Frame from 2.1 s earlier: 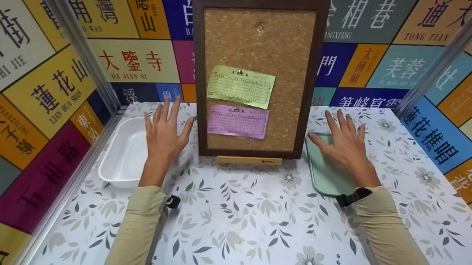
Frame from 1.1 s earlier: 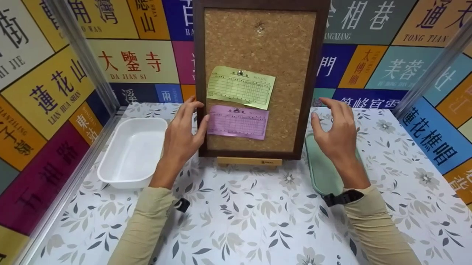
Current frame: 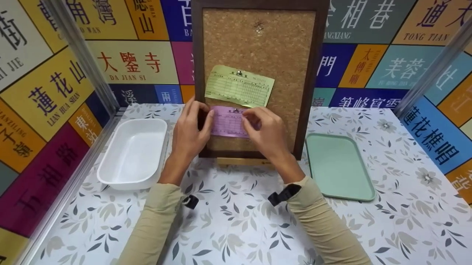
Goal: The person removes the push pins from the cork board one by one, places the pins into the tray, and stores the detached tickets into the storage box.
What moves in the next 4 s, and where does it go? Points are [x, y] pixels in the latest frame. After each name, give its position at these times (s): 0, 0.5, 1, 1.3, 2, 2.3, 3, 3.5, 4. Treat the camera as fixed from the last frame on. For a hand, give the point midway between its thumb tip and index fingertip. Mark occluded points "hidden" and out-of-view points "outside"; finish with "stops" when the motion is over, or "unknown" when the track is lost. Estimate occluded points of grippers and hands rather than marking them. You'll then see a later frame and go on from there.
pink paper ticket: [237, 122] [235, 122] [234, 123] [234, 122] [234, 122] [233, 122] [233, 125] [228, 123] [224, 124]
metal push pin: [237, 110] [236, 110] [235, 110] [236, 111] [233, 111] [233, 111] [236, 115] [251, 118] [270, 120]
left hand: [215, 109] [213, 110] [213, 112] [214, 112] [214, 112] [214, 112] [212, 112] [206, 109] [201, 106]
right hand: [248, 113] [242, 109] [242, 109] [242, 109] [240, 110] [240, 111] [242, 113] [257, 115] [276, 120]

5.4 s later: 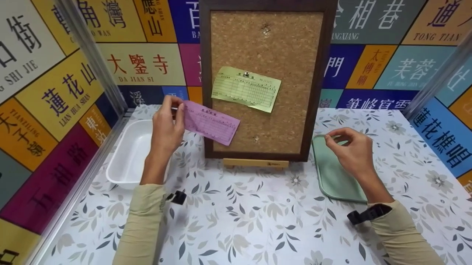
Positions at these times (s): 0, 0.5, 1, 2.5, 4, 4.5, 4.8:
pink paper ticket: [210, 123] [196, 129] [173, 134] [157, 156] [154, 162] stops
metal push pin: [327, 136] [328, 137] [330, 138] [326, 149] [327, 159] stops
left hand: [189, 101] [178, 100] [165, 106] [165, 127] [172, 130] [171, 124] [175, 121]
right hand: [331, 132] [332, 134] [334, 135] [331, 146] [333, 156] [333, 155] [335, 152]

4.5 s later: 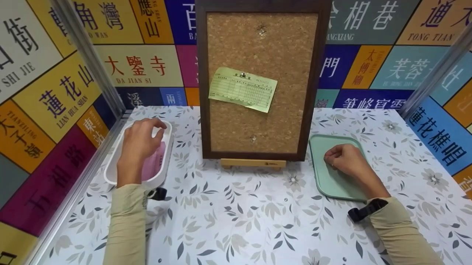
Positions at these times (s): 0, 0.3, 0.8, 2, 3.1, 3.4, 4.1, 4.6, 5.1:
left hand: [169, 125] [172, 122] [179, 117] [207, 98] [221, 92] [222, 94] [223, 98] stops
right hand: [330, 154] [332, 151] [334, 143] [309, 111] [267, 93] [260, 87] [251, 73] [249, 74] [247, 74]

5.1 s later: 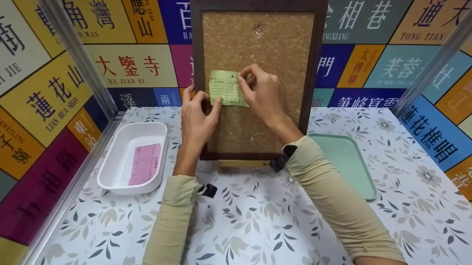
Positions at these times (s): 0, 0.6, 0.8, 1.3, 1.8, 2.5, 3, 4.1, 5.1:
yellow-green paper ticket: [236, 89] [236, 89] [236, 87] [231, 83] [224, 79] [213, 87] [203, 100] [156, 131] [149, 152]
metal push pin: [239, 74] [240, 80] [245, 85] [264, 93] [286, 101] [303, 117] [317, 127] [321, 132] [324, 136]
left hand: [221, 98] [219, 97] [216, 96] [211, 93] [204, 90] [192, 92] [179, 98] [152, 103] [145, 128]
right hand: [244, 74] [246, 79] [251, 83] [271, 90] [293, 100] [309, 115] [321, 125] [326, 129] [327, 134]

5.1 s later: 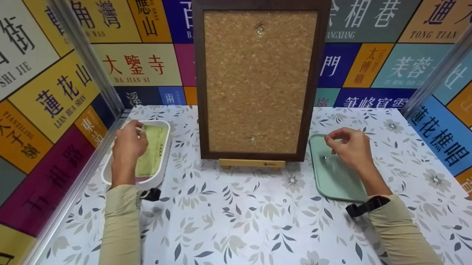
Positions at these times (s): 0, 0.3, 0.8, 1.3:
metal push pin: [327, 137] [327, 141] [325, 148] [327, 153]
left hand: [148, 126] [148, 131] [147, 134] [148, 136]
right hand: [331, 134] [331, 137] [329, 145] [332, 151]

